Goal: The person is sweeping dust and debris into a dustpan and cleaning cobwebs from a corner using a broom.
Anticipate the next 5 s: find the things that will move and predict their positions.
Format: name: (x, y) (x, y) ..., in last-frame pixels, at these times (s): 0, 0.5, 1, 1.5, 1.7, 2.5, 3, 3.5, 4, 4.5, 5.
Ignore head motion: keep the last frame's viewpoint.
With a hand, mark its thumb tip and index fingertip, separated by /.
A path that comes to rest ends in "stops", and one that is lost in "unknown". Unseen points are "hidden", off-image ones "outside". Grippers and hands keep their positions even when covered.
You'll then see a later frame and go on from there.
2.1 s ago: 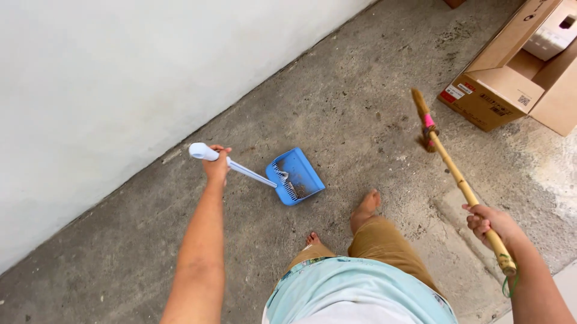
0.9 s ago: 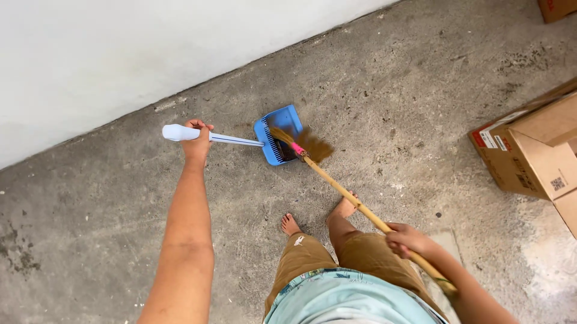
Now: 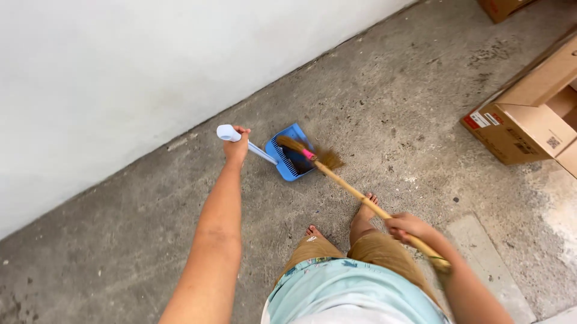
blue long-handled dustpan: (285, 156) (296, 136) (319, 83) (324, 61) (320, 64) (319, 61) (318, 65) (300, 55) (296, 58) (284, 64) (284, 70)
bamboo-handled grass broom: (343, 184) (496, 103) (487, 42) (385, 95) (385, 101) (382, 78) (444, 60) outside (350, 87) (403, 69) (333, 115)
left hand: (246, 131)/(243, 130) (229, 110)/(224, 108) (240, 79)/(235, 76) (262, 48)/(258, 45) (262, 52)/(258, 47) (264, 54)/(261, 50) (258, 52)/(253, 48) (230, 49)/(226, 44) (230, 41)/(226, 37) (228, 51)/(224, 48) (237, 46)/(233, 45)
right hand: (387, 224)/(390, 230) (506, 139)/(509, 145) (486, 62)/(485, 66) (427, 134)/(422, 135) (466, 136)/(452, 135) (404, 119)/(407, 113) (511, 105)/(506, 106) (471, 15)/(476, 24) (392, 121)/(394, 122) (428, 114)/(433, 114) (389, 149)/(392, 151)

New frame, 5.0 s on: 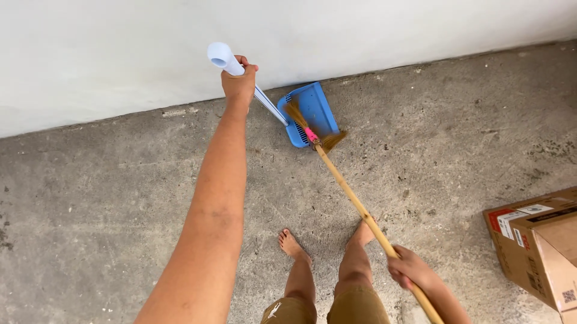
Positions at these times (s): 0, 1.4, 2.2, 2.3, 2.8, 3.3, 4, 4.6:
blue long-handled dustpan: (303, 115) (246, 181) (238, 208) (231, 217) (193, 218) (177, 211) (152, 186) (166, 142)
bamboo-handled grass broom: (343, 183) (348, 251) (302, 297) (321, 320) outside (216, 282) (300, 305) (282, 182)
left hand: (252, 66)/(248, 64) (175, 152)/(169, 149) (172, 167)/(163, 168) (145, 175)/(134, 174) (122, 180)/(114, 178) (122, 166)/(114, 165) (57, 146)/(48, 139) (85, 112)/(74, 104)
right hand: (387, 262)/(391, 262) outside outside outside outside outside (299, 299)/(299, 297) (251, 220)/(256, 223)

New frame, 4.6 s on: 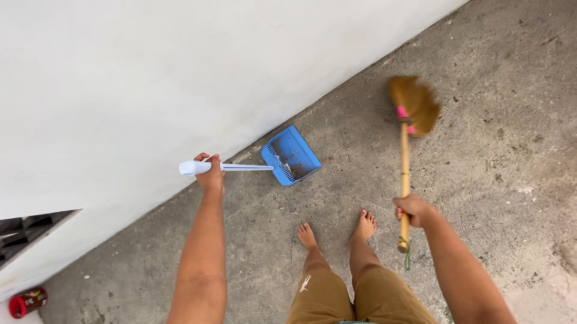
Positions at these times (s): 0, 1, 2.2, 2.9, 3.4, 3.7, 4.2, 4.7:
blue long-handled dustpan: (286, 158) (252, 160) (290, 231) (300, 174) (289, 158) (276, 150) (274, 146) (291, 159)
bamboo-handled grass broom: (405, 152) (316, 184) outside (306, 235) (334, 255) (295, 229) (289, 233) (296, 222)
left hand: (216, 157)/(206, 153) (222, 137)/(219, 137) (232, 160)/(223, 151) (254, 114)/(249, 103) (274, 113)/(273, 110) (275, 121)/(275, 118) (269, 122)/(270, 120) (281, 127)/(279, 125)
right hand: (390, 202)/(395, 204) (314, 226)/(319, 230) outside (277, 264)/(280, 270) (297, 313)/(301, 313) (282, 298)/(295, 296) outside/(297, 321) (301, 296)/(310, 287)

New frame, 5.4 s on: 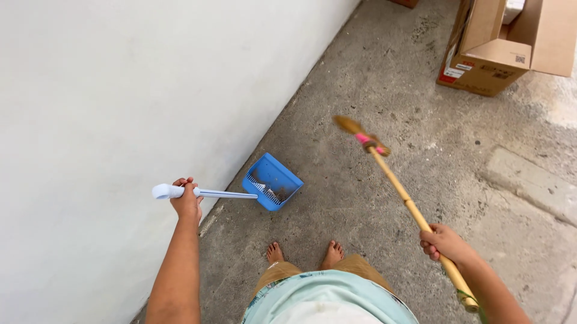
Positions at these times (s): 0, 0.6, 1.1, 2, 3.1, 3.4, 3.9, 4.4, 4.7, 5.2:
blue long-handled dustpan: (268, 184) (304, 142) (362, 144) (526, 271) outside outside outside outside stops
bamboo-handled grass broom: (391, 176) (415, 152) (439, 187) outside outside outside outside outside outside outside
left hand: (193, 184)/(185, 181) (240, 111)/(233, 106) (338, 78)/(335, 71) outside outside outside outside outside outside outside
right hand: (419, 236)/(421, 238) (446, 198)/(442, 198) (428, 245)/(426, 245) outside outside outside outside outside outside outside

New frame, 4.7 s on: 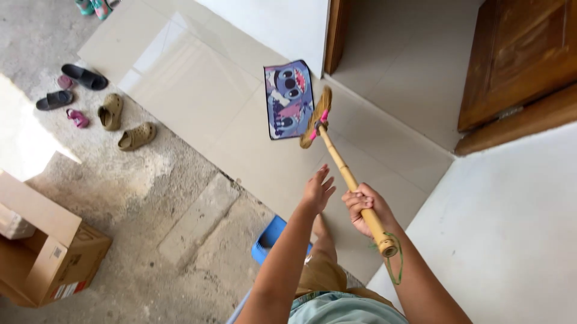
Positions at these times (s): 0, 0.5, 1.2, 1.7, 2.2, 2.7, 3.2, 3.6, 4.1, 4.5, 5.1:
bamboo-handled grass broom: (335, 156) (355, 82) (404, 17) (399, 28) (298, 144) (327, 123) (402, 124) (369, 168) (337, 171) (373, 186) (303, 181)
left hand: (319, 171)/(324, 165) (359, 99)/(358, 94) (402, 48)/(402, 48) (387, 64)/(393, 66) (289, 142)/(286, 145) (312, 126)/(303, 129) (373, 130)/(368, 131) (340, 154)/(338, 153) (326, 155)/(316, 149) (355, 168)/(348, 167) (289, 174)/(281, 178)
right hand: (355, 188)/(355, 191) (361, 96)/(359, 107) (400, 11)/(397, 18) (369, 27)/(365, 26) (280, 139)/(277, 139) (286, 105)/(281, 107) (377, 115)/(370, 114) (339, 158)/(343, 154) (337, 135)/(335, 130) (352, 172)/(349, 168) (291, 151)/(287, 149)

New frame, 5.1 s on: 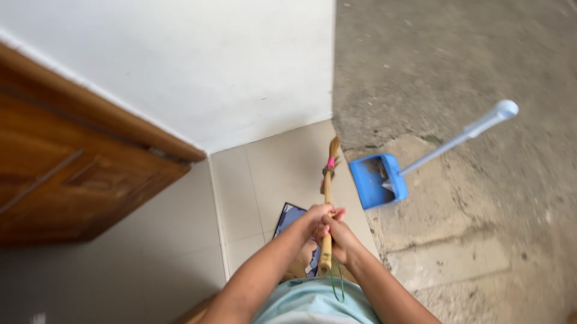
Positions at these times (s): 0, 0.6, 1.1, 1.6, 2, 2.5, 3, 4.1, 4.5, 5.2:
bamboo-handled grass broom: (328, 192) (238, 174) (119, 210) (37, 253) outside outside outside outside outside outside
left hand: (335, 210)/(344, 212) (260, 174)/(259, 167) (145, 203)/(147, 201) (66, 237)/(68, 232) (3, 257)/(6, 251) outside outside outside outside outside
right hand: (321, 218)/(323, 222) (254, 190)/(257, 192) (131, 211)/(132, 216) (72, 229)/(82, 230) outside/(2, 246) outside outside outside outside outside

